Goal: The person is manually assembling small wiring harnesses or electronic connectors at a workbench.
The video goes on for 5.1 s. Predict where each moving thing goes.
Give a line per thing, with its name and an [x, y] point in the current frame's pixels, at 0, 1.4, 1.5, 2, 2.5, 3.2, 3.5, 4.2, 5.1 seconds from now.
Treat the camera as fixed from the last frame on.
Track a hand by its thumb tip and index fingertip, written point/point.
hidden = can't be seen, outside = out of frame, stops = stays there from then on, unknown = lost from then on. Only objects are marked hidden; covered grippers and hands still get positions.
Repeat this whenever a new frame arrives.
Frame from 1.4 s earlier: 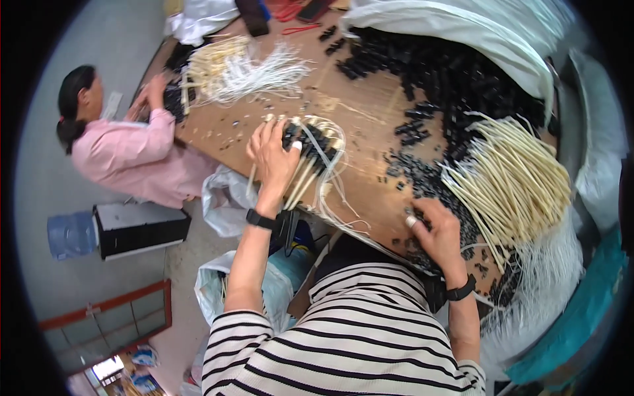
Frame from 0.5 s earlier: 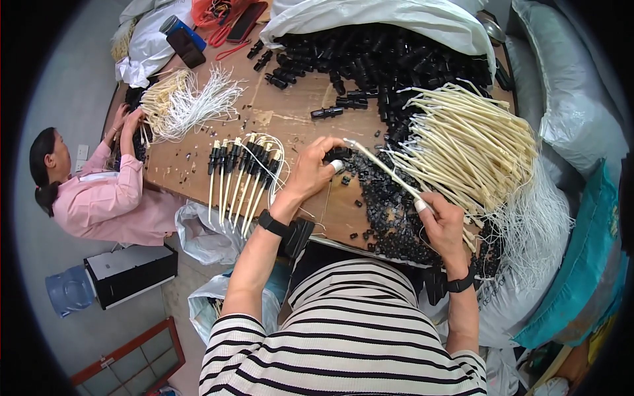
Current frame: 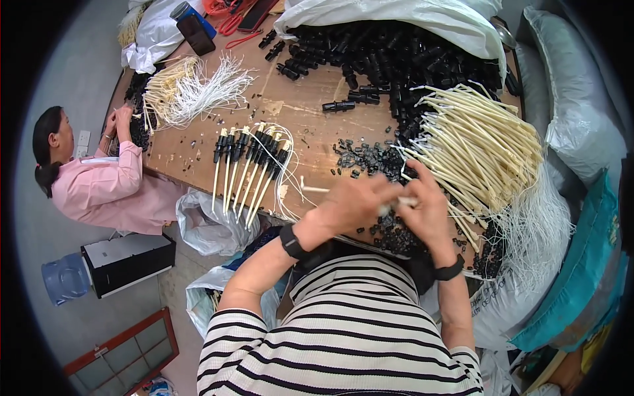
cream tube with white wires: [359, 195] [352, 195] [355, 192] [356, 194] [350, 208] [354, 204] [345, 198] [350, 200] [224, 184]
black plastic socket: hidden [366, 196] [367, 197] [366, 196] [361, 211] [376, 202] [379, 200] [382, 202] [252, 153]
left hand: [383, 200]/[395, 192] [364, 202]/[371, 186] [365, 202]/[370, 190] [368, 199]/[368, 190] [353, 209]/[361, 207] [340, 171]/[348, 166] [368, 185]/[377, 175] [371, 189]/[373, 183] [268, 158]/[264, 146]
right hand: [400, 197]/[407, 194] [382, 202]/[377, 191] [382, 202]/[380, 192] [382, 201]/[378, 191] [373, 212]/[365, 200] [388, 192]/[388, 194] [381, 192]/[376, 190] [393, 194]/[389, 189] [375, 199]/[377, 189]

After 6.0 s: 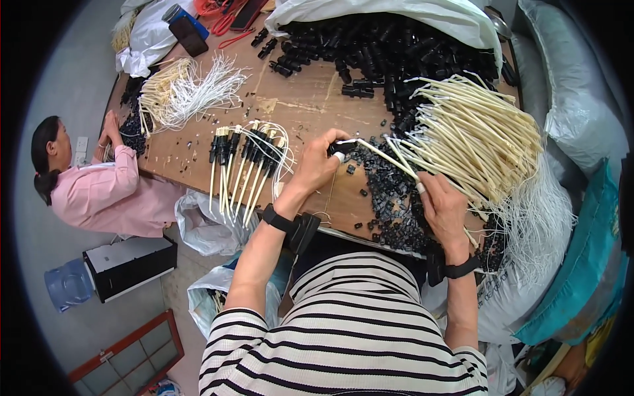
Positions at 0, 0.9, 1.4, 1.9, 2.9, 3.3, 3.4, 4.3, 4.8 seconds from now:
cream tube with white wires: [388, 159] [383, 184] [357, 176] [338, 188] [346, 208] [353, 208] [353, 207] [341, 202] [358, 189]
black plastic socket: [341, 148] [365, 177] [357, 175] [358, 187] [371, 204] [376, 203] [377, 203] [377, 196] [376, 193]
cream tube with white wires: [404, 161] hidden hidden [398, 191] stops
left hand: [340, 152]/[348, 139] [365, 179]/[376, 172] [365, 188]/[369, 176] [342, 192]/[361, 177] [310, 174]/[312, 160] [328, 155]/[332, 145] [320, 156]/[326, 146] [383, 203]/[396, 195] [368, 187]/[375, 180]
right hand: [423, 189]/[421, 178] [401, 194]/[395, 182] [372, 201]/[375, 195] [379, 193]/[379, 188] [387, 196]/[384, 194] [388, 197]/[386, 196] [389, 197]/[387, 195] [385, 193]/[380, 187] [382, 193]/[383, 186]

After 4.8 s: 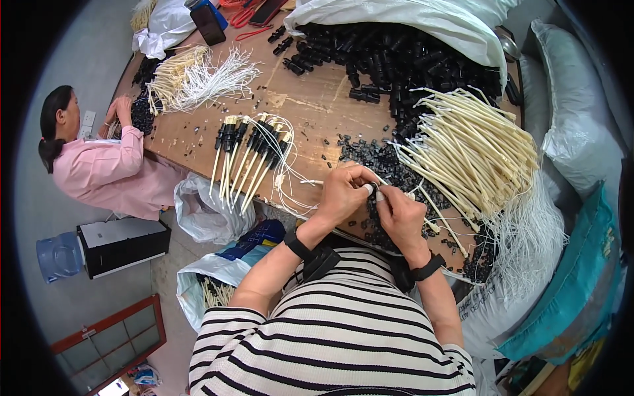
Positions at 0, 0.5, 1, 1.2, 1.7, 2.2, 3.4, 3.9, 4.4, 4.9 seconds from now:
cream tube with white wires: [357, 189] [357, 201] [352, 193] [346, 190] [309, 165] hidden hidden hidden hidden hidden
black plastic socket: [373, 194] [374, 196] [365, 194] [362, 189] [312, 164] hidden hidden hidden hidden hidden
cream tube with white wires: [400, 199] [400, 199] [400, 199] [400, 199] [394, 193] [389, 188] [362, 186] [357, 184] [337, 187] [353, 192]
black plastic socket: [364, 96] [364, 96] [364, 96] [364, 96] [364, 96] [362, 95] hidden [369, 178] [362, 188] [371, 195]
left hand: [367, 188]/[374, 182] [364, 182]/[368, 178] [360, 198]/[373, 185] [356, 194]/[367, 180] [303, 169]/[307, 156] [364, 123]/[363, 103] [374, 190]/[391, 186] [373, 187]/[373, 183] [349, 192]/[365, 178] [363, 196]/[374, 182]
right hand: [379, 195]/[381, 188] [379, 206]/[380, 195] [391, 207]/[379, 190] [387, 205]/[372, 188] [370, 178]/[372, 159] [412, 209]/[417, 203] [409, 199]/[408, 169] [382, 203]/[381, 193] [382, 196]/[382, 191] [381, 201]/[380, 193]

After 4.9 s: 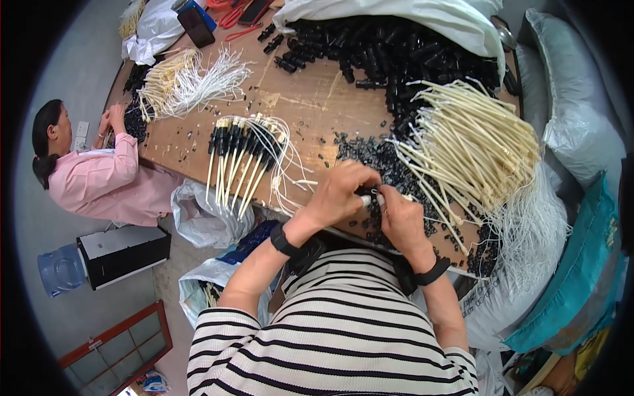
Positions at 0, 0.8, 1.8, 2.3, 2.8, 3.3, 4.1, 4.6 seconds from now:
cream tube with white wires: [353, 191] [356, 196] [355, 190] [361, 195] [334, 197] [228, 165] hidden hidden
black plastic socket: [371, 194] [383, 197] [379, 198] [396, 200] [380, 201] [257, 134] hidden hidden
cream tube with white wires: hidden hidden hidden hidden hidden hidden [421, 187] [402, 192]
black plastic socket: hidden hidden hidden hidden hidden [370, 83] [349, 128] [360, 173]
left hand: [363, 195]/[374, 180] [332, 142]/[339, 133] [370, 190]/[377, 184] [379, 203]/[394, 188] [370, 205]/[381, 195] [267, 144]/[257, 120] [344, 134]/[355, 120] [352, 179]/[371, 168]
right hand: [381, 199]/[380, 191] [395, 193]/[391, 188] [385, 196]/[387, 189] [409, 200]/[402, 192] [388, 207]/[391, 199] [372, 224]/[368, 208] [429, 198]/[429, 190] [405, 201]/[400, 184]

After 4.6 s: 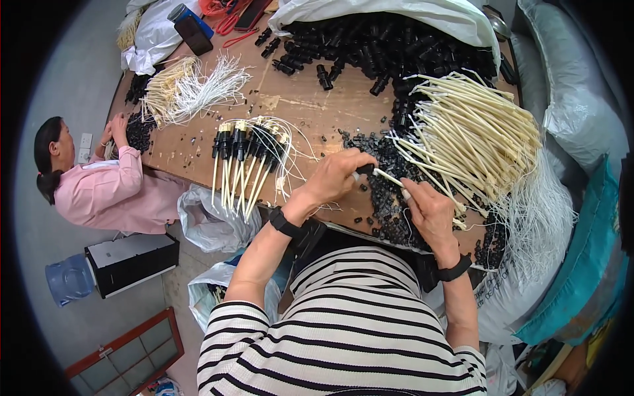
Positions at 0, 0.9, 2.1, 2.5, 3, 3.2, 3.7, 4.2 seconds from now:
cream tube with white wires: [406, 186] [335, 171] [347, 189] [353, 196] [360, 198] [362, 197] [356, 191] [360, 182]
black plastic socket: [363, 169] [348, 164] [368, 187] [374, 196] [383, 195] [386, 196] [385, 191] [387, 182]
left hand: [356, 176]/[374, 164] [359, 178]/[374, 162] [358, 192]/[373, 178] [369, 192]/[374, 182] [341, 134]/[352, 126] [334, 137]/[345, 130] [377, 178]/[389, 153] [382, 175]/[390, 155]
right hand: [409, 195]/[404, 178] [432, 192]/[433, 177] [385, 194]/[384, 187] [383, 194]/[380, 186] [396, 192]/[393, 189] [398, 191]/[395, 190] [389, 183]/[386, 183] [392, 179]/[388, 180]

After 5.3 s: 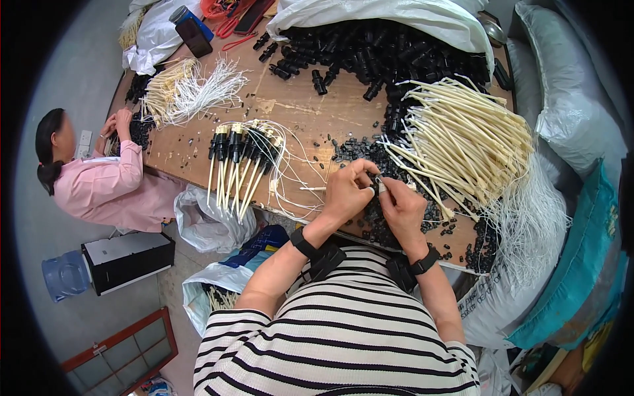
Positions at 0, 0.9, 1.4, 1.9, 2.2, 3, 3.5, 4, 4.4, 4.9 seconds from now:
cream tube with white wires: [355, 188] [351, 189] [358, 198] [328, 192] [247, 168] hidden hidden hidden hidden hidden
black plastic socket: [375, 185] [375, 190] [388, 198] [369, 196] [277, 153] hidden hidden hidden hidden hidden
cream tube with white wires: hidden hidden hidden hidden hidden [410, 178] [393, 175] [401, 178] [399, 177] [400, 197]
black plastic socket: hidden hidden hidden hidden hidden [352, 124] [340, 156] [353, 163] [352, 169] [354, 180]
left hand: [369, 186]/[373, 172] [370, 183]/[371, 181] [378, 202]/[390, 186] [360, 199]/[369, 187] [282, 153]/[280, 145] [351, 127]/[355, 121] [350, 164]/[346, 154] [357, 174]/[358, 163] [349, 176]/[362, 168] [354, 180]/[372, 176]
right hand: [384, 187]/[384, 181] [381, 190]/[381, 185] [407, 193]/[401, 182] [376, 198]/[379, 188] [377, 188]/[380, 172] [429, 182]/[431, 176] [404, 196]/[400, 185] [411, 201]/[404, 186] [409, 202]/[402, 186] [413, 209]/[414, 186]

